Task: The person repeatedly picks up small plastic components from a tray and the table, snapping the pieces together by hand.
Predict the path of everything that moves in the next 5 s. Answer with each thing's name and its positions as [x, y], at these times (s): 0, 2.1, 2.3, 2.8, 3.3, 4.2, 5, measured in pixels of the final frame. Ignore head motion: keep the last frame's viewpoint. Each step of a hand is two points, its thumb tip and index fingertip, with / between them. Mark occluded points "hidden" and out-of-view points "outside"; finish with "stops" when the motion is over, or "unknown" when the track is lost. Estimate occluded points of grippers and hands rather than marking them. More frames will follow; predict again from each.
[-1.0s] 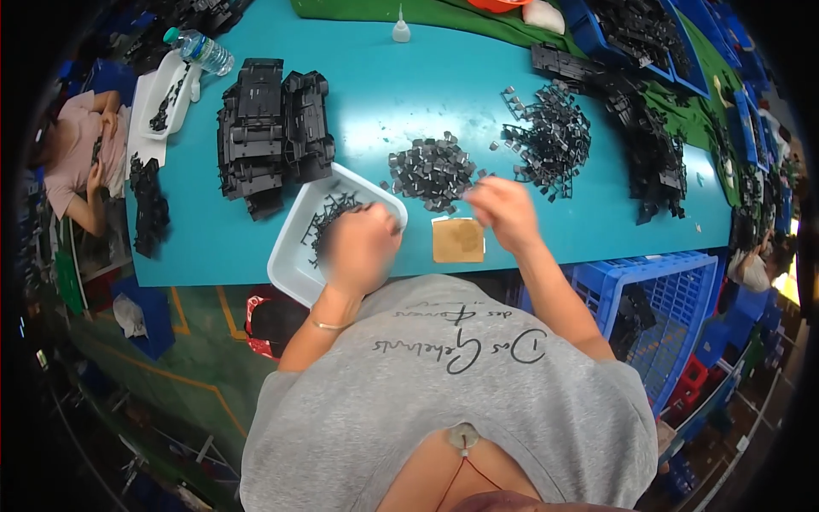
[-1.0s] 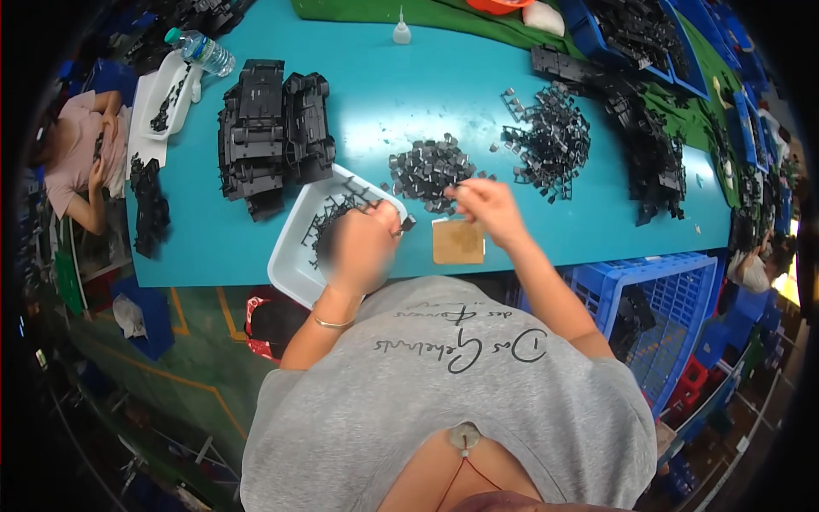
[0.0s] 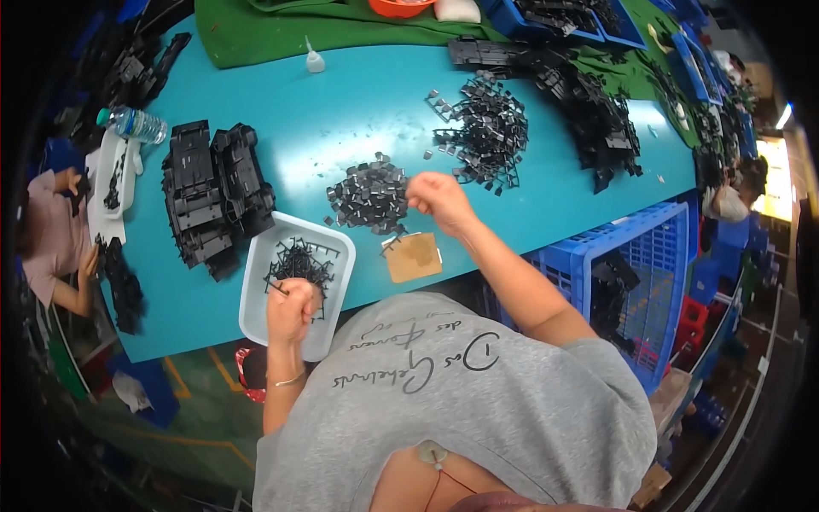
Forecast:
black plastic sprue with small parts: hidden [369, 234] [382, 243] [390, 264] [402, 285] [367, 250] hidden
left hand: [306, 282]/[302, 312] [381, 261]/[377, 250] [375, 255]/[372, 258] [389, 271]/[386, 276] [401, 281]/[402, 294] [362, 231]/[358, 247] [280, 249]/[286, 274]
right hand: [410, 183]/[413, 195] [381, 232]/[378, 224] [395, 245]/[387, 224] [393, 277]/[386, 251] [405, 287]/[412, 281] [378, 239]/[379, 231] [399, 216]/[410, 232]

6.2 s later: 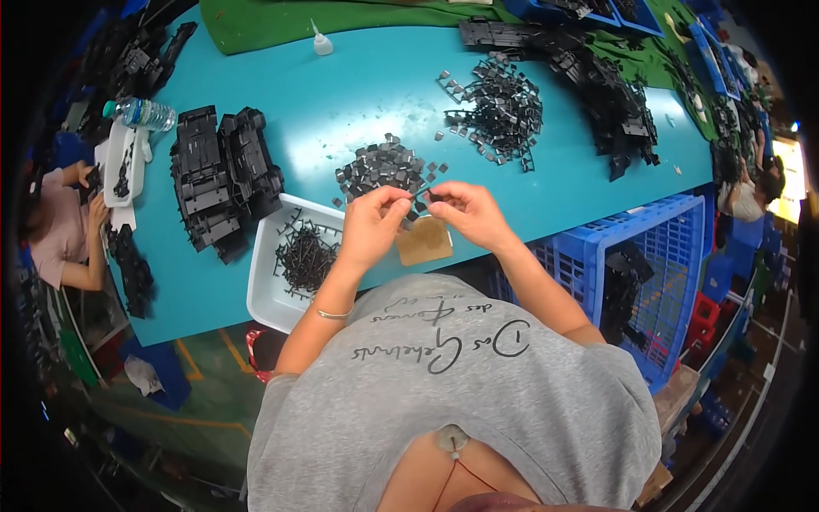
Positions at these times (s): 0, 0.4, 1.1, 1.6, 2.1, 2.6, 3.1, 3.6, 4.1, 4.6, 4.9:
black plastic sprue with small parts: [420, 200] [395, 212] [398, 220] [416, 251] [346, 211] [371, 249] hidden hidden hidden hidden hidden
black plastic sprue with small parts: hidden hidden hidden hidden hidden [449, 121] [456, 115] [486, 144] [469, 156] [466, 166] [469, 169]
black plastic sprue with small parts: hidden hidden hidden hidden hidden hidden hidden [477, 169] [474, 186] stops
left hand: [409, 201]/[410, 202] [396, 204]/[399, 197] [402, 212]/[400, 222] [421, 250]/[416, 278] [354, 216]/[362, 233] [365, 246]/[368, 265] [306, 286]/[299, 261] [354, 242]/[357, 235] [457, 171]/[459, 162] [461, 169]/[462, 172] [467, 158]/[468, 177]
right hand: [430, 207]/[426, 197] [409, 223]/[407, 205] [422, 228]/[424, 224] [428, 255]/[437, 248] [412, 177]/[413, 173] [387, 222]/[391, 238] [447, 130]/[451, 114] [497, 140]/[489, 136] [497, 169]/[490, 153] [475, 171]/[479, 168] [475, 170]/[482, 170]

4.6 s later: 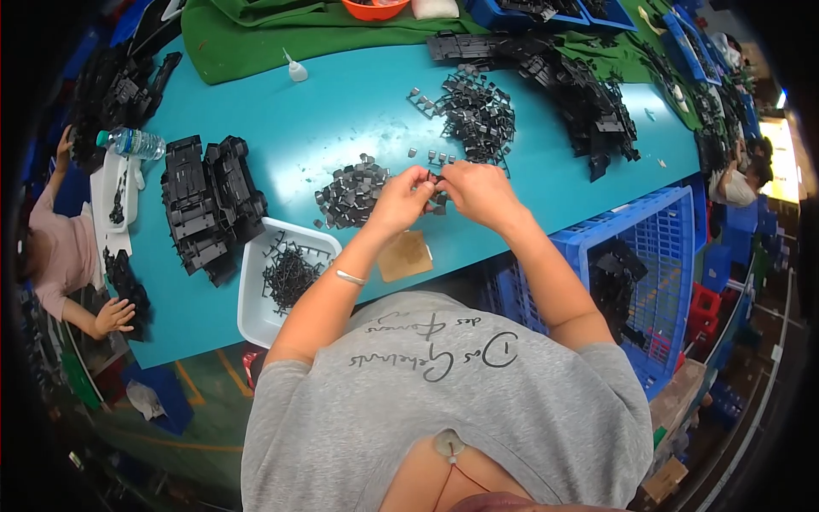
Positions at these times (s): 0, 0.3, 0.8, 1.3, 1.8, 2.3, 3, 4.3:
black plastic sprue with small parts: [435, 179] [436, 181] [343, 189] [364, 215] hidden hidden hidden hidden
black plastic sprue with small parts: [439, 204] [439, 204] [439, 204] [439, 204] [439, 204] [445, 183] [410, 239] [369, 255]
left hand: [435, 183]/[436, 186] [438, 171]/[441, 190] [333, 147]/[343, 174] [362, 180]/[362, 200] [265, 224]/[278, 236] [299, 287]/[288, 283] [408, 228]/[405, 243] [387, 264]/[383, 272]
right hand: [448, 184]/[452, 180] [446, 182]/[453, 182] [434, 154]/[430, 162] [369, 222]/[375, 224] [394, 272]/[416, 276] [430, 190]/[443, 185] [420, 244]/[418, 217] [389, 268]/[391, 261]

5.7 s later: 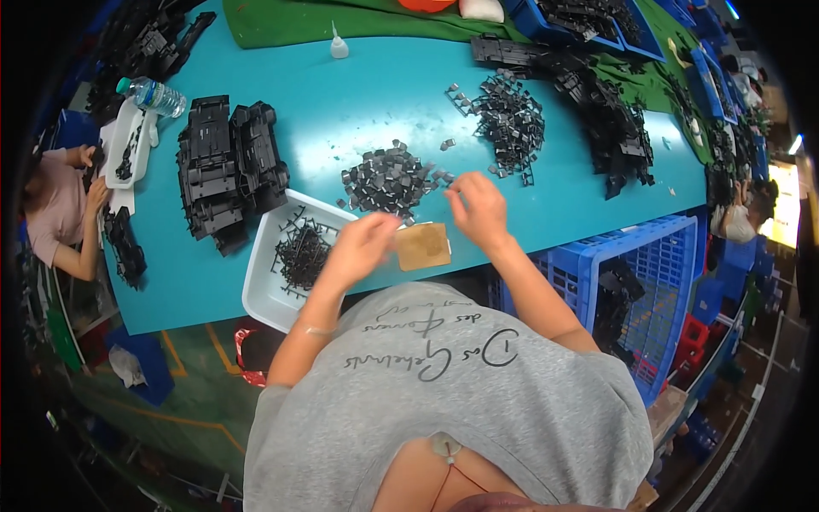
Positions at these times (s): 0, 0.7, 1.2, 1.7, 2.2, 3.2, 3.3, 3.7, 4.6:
black plastic sprue with small parts: [444, 179] [421, 248] [413, 242] [405, 237] [418, 224] hidden hidden hidden hidden
black plastic sprue with small parts: [459, 99] [459, 99] [459, 99] [459, 99] [459, 99] [459, 96] [459, 95] [398, 210] [355, 247]
left hand: [390, 224]/[393, 229] [423, 250]/[408, 264] [368, 213]/[378, 238] [388, 213]/[388, 237] [419, 232]/[411, 248] [302, 283]/[290, 273] [305, 279]/[294, 270] [391, 196]/[396, 208] [355, 214]/[359, 240]
right hand: [450, 195]/[456, 192] [429, 257]/[429, 253] [461, 219]/[455, 234] [436, 181]/[433, 169] [427, 224]/[429, 228] [460, 114]/[467, 106] [461, 116]/[467, 109] [414, 220]/[418, 207] [429, 212]/[423, 218]

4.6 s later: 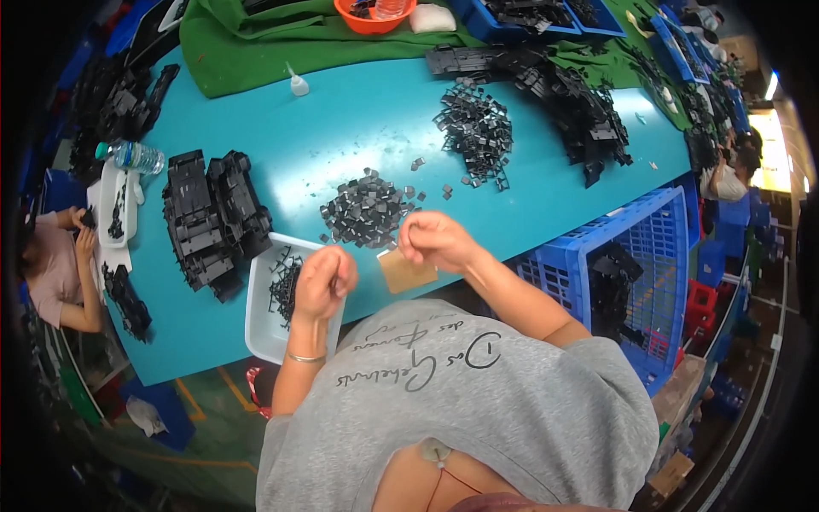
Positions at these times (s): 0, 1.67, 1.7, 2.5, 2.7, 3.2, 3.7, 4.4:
black plastic sprue with small parts: hidden hidden hidden [442, 235] [423, 241] [419, 263] [410, 282] [374, 252]
left hand: [336, 249]/[344, 273] [309, 302]/[295, 322] [305, 305]/[291, 325] [434, 240]/[431, 229] [411, 236]/[409, 234] [419, 264]/[407, 272] [404, 264]/[404, 287] [361, 224]/[362, 247]
right hand: [407, 236]/[403, 242] [407, 214]/[412, 207] [423, 203]/[428, 196] [446, 236]/[444, 227] [433, 242]/[427, 233] [424, 262]/[426, 259] [411, 279]/[412, 286] [393, 233]/[382, 212]

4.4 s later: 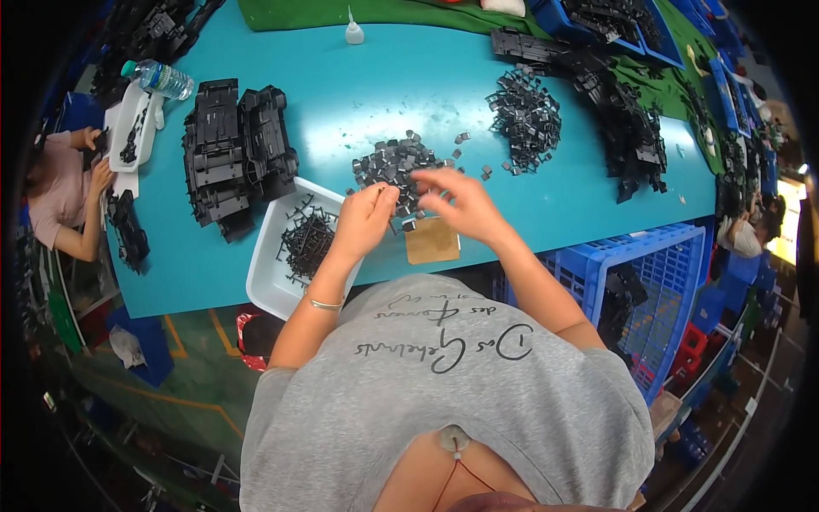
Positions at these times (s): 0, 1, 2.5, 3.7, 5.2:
black plastic sprue with small parts: hidden hidden [470, 165] [442, 234] [409, 213]
left hand: [395, 186]/[390, 210] [406, 219]/[412, 247] [463, 162]/[466, 162] [462, 199]/[451, 218] [411, 194]/[411, 200]
right hand: [426, 202]/[419, 178] [445, 238]/[440, 252] [479, 165]/[477, 146] [456, 220]/[459, 226] [418, 231]/[423, 228]

